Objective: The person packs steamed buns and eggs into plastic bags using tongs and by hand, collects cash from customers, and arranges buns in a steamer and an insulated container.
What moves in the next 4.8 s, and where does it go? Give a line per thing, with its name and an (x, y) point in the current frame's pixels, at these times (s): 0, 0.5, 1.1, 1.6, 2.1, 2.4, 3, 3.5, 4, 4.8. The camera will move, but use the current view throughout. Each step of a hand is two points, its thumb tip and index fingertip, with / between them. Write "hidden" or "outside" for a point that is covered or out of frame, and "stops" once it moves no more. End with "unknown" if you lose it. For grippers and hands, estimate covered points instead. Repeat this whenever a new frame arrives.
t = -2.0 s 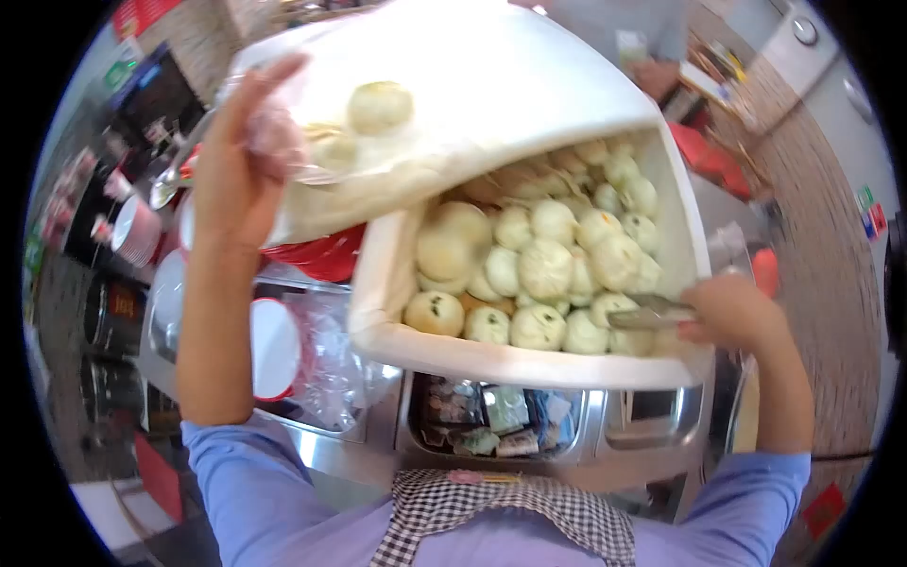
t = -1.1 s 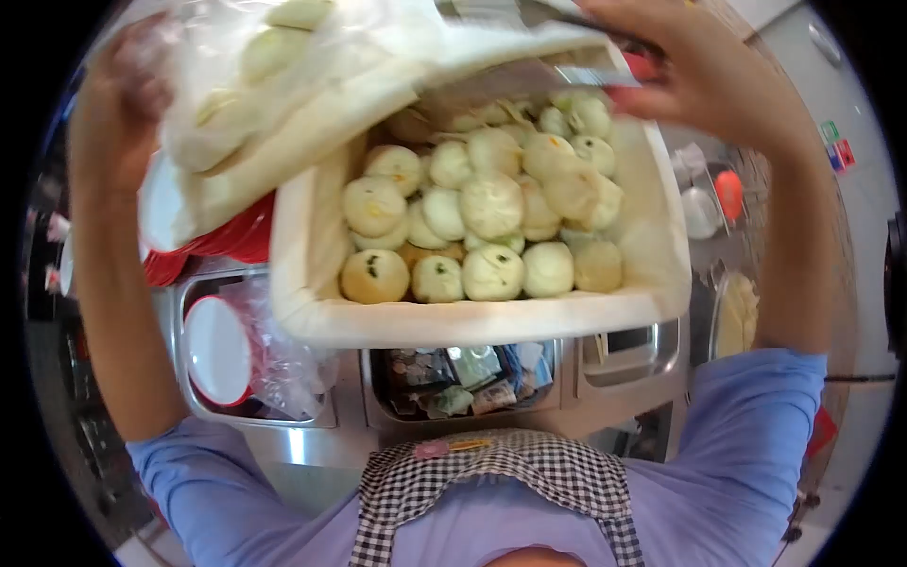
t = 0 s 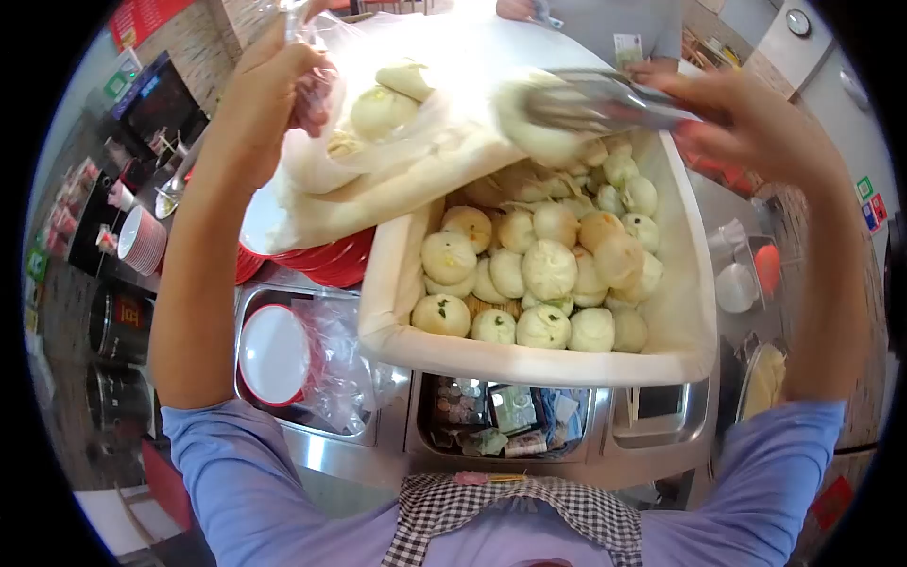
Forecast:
metal tongs with red grips: (602, 102) (498, 56) (746, 378) (727, 491) (721, 505) (708, 516) outside outside outside hidden
clear plastic bag of buns: (371, 111) (340, 114) (367, 118) (341, 126) (489, 188) (774, 462) (798, 506) (776, 497) (773, 494) (783, 497)
round steamed bun: (383, 113) (318, 102) hidden hidden hidden hidden hidden hidden hidden hidden
round steamed bun: (541, 116) (376, 111) hidden hidden hidden hidden hidden hidden hidden hidden
left hand: (317, 52)/(336, 9) (276, 60)/(287, 10) (309, 101)/(299, 72) outside unknown
right hand: (689, 145)/(656, 104) (557, 110)/(552, 60) (725, 422)/(751, 392) (706, 508)/(714, 495) (702, 522)/(710, 506) (698, 531)/(703, 514) outside outside outside unknown

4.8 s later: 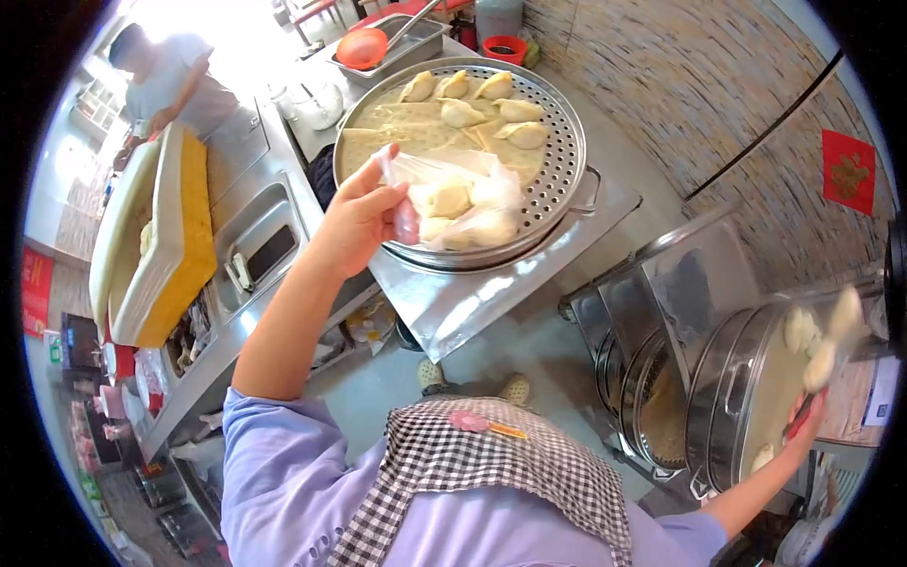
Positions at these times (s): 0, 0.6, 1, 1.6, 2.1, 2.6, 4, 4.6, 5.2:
metal tongs with red grips: (819, 383) (420, 210) (461, 95) (452, 68) (204, 97) (183, 126) (259, 128) (283, 222) (249, 238)
clear plastic bag of buns: (456, 203) (396, 210) (390, 197) (346, 171) (193, 186) (200, 169) (218, 171) stops
leaf-shaped steamed bun: (845, 315) (395, 200) (377, 184) (344, 174) (205, 181) hidden hidden hidden hidden
blue banknote: hidden hidden hidden hidden (103, 180) (103, 180) hidden (94, 300) (136, 393)
left hand: (400, 183)/(397, 150) (347, 186)/(351, 158) (337, 193)/(344, 163) (263, 158)/(283, 130) (182, 154)/(194, 141) (202, 143)/(204, 140) (137, 169)/(119, 157) (93, 298)/(94, 294) (146, 398)/(148, 394)
right hand: (820, 392)/(818, 380) (430, 202)/(379, 172) (459, 142)/(487, 115) (420, 69)/(425, 59) (187, 122)/(197, 105) (191, 142)/(193, 132) (243, 142)/(248, 138) (275, 235)/(287, 197) (179, 333)/(177, 328)

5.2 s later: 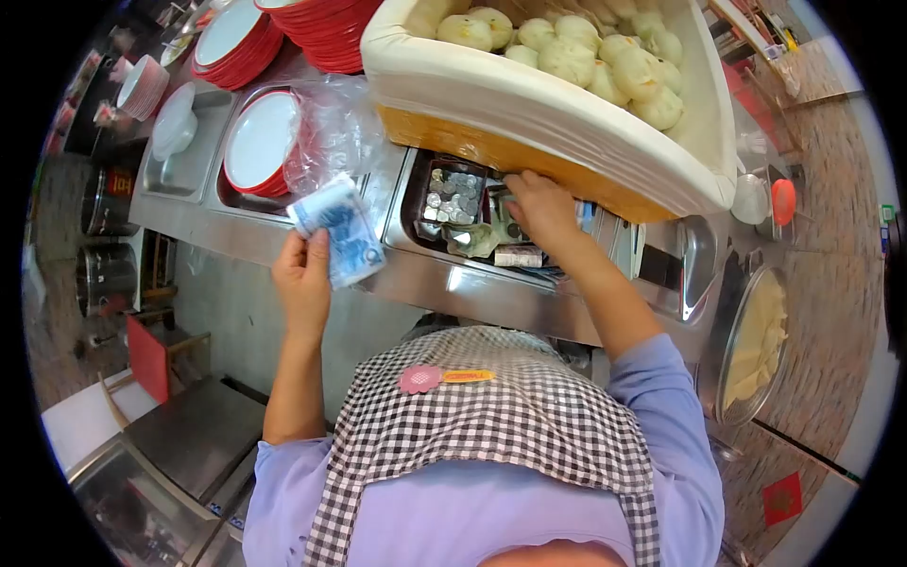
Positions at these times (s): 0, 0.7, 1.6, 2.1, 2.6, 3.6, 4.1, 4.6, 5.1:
blue banknote: (337, 232) (370, 241) (584, 223) hidden hidden hidden hidden hidden hidden
green banknote: (473, 240) (482, 233) (755, 5) outside outside outside hidden hidden hidden
white cloth-covered box lid: outside outside outside outside outside (526, 19) outside stops
left hand: (322, 232)/(327, 220) (362, 234)/(369, 229) (523, 260)/(543, 236) (284, 26)/outside outside (722, 158)/(731, 145) (784, 145)/(780, 128) (719, 121)/(712, 115) (753, 130)/(747, 137)
right hand: (513, 201)/(512, 188) (493, 223)/(505, 224) (755, 14)/(751, 4) outside outside (780, 39)/(774, 33) (743, 167)/(745, 158) (742, 172)/(741, 166) (752, 163)/(750, 157)

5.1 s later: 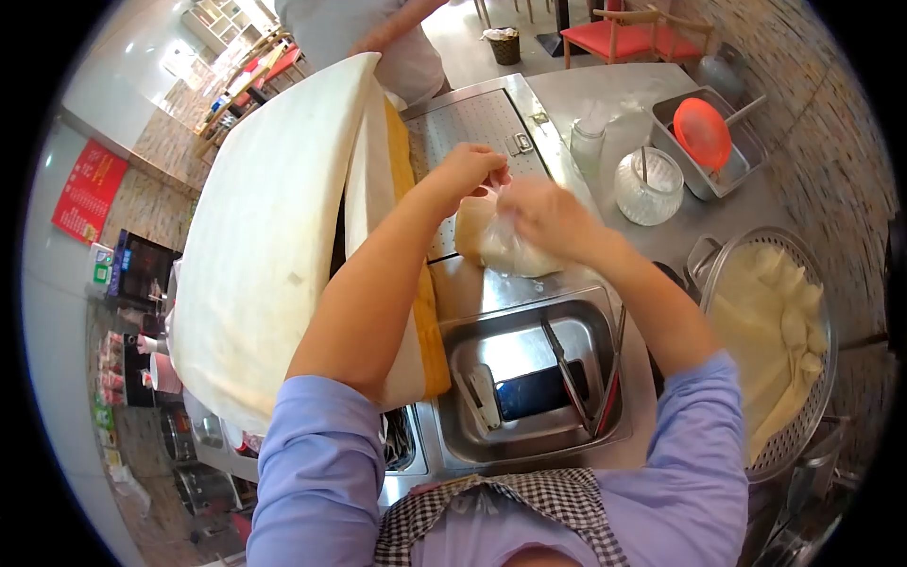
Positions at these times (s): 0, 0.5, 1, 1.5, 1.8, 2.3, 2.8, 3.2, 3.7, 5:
clear plastic carrier bag: hidden hidden hidden (457, 461) (466, 455) (514, 480) outside (422, 519) (195, 463) (152, 365)
left hand: (504, 155)/(507, 173) (496, 174)/(480, 135) (379, 489)/(378, 441) (305, 548)/(299, 529) (301, 558)/(298, 543) (377, 559)/(382, 545) outside/(507, 548) (368, 492)/(370, 477) (170, 454)/(164, 439) (138, 370)/(136, 364)
right hand: (515, 215)/(507, 210) (546, 164)/(544, 159) (539, 506)/(540, 514) (473, 448)/(469, 445) (479, 433)/(475, 435) (549, 499)/(547, 500) outside (517, 468)/(496, 459) (395, 408)/(397, 390) (183, 300)/(187, 291)

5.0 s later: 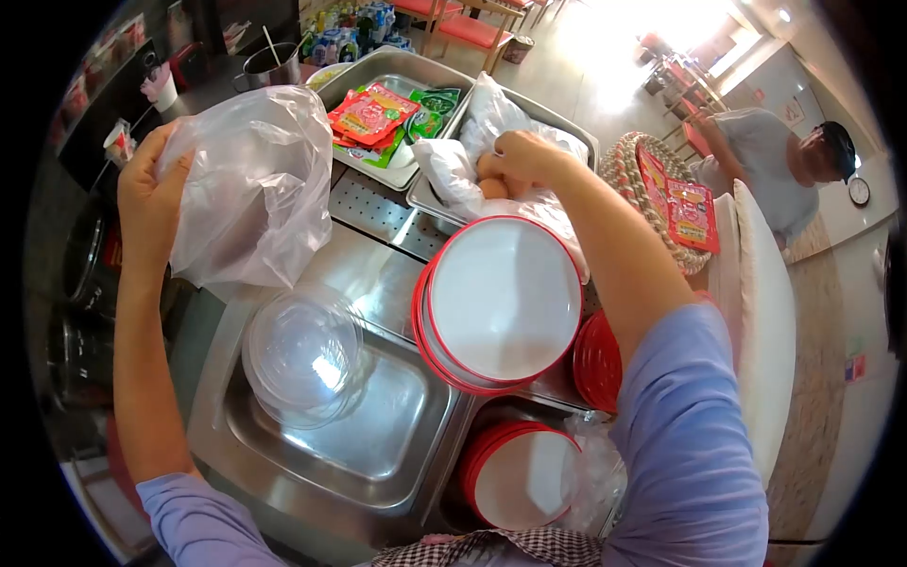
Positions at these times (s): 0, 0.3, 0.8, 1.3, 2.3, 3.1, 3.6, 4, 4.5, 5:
clear plastic bag of buns: (740, 420) (740, 420) (740, 420) (740, 420) (740, 420) (740, 420) (745, 409) (745, 412) (786, 402) (772, 360)
clear plastic carrier bag: (252, 187) (264, 187) (853, 422) (809, 516) (831, 415) (769, 357) (783, 377) stops
brown egg: (490, 164) (507, 138) hidden hidden hidden hidden (775, 380) (774, 378) hidden hidden
right hand: (494, 163)/(501, 156) (508, 138)/(513, 131) unknown

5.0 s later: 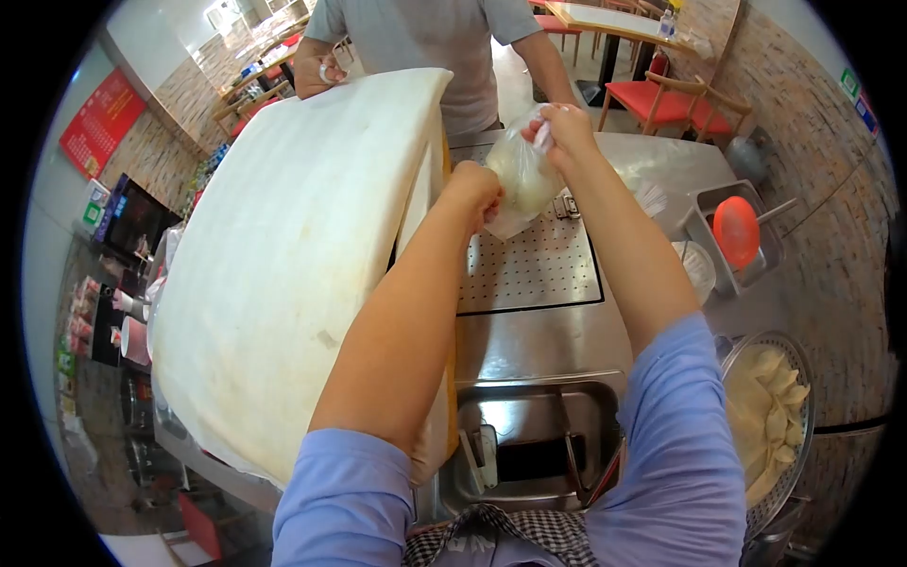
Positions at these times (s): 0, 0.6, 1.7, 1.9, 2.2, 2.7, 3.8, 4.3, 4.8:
metal tongs with red grips: (592, 465) (592, 465) (592, 465) (592, 465) (592, 465) (592, 465) outside outside outside
clear plastic bag of buns: (522, 177) (514, 218) (522, 218) (510, 211) (508, 210) (500, 228) hidden hidden hidden
white cloth-covered box lid: (291, 262) (291, 262) (291, 262) (291, 262) (291, 262) (291, 262) (274, 434) (365, 482) hidden
clear plastic carrier bag: (513, 201) (515, 208) (523, 211) (511, 205) (510, 206) (502, 219) hidden hidden hidden
left hand: (495, 180)/(501, 183) (470, 156)/(444, 133) (550, 95)/(551, 115) (523, 95)/(518, 133) (534, 124)/(527, 113) (264, 399)/(281, 338) (350, 519)/(319, 479) (401, 537)/(336, 501) outside
right hand: (537, 105)/(539, 103) (515, 143)/(516, 147) outside outside outside/(717, 566) (603, 506)/(639, 471) outside outside outside

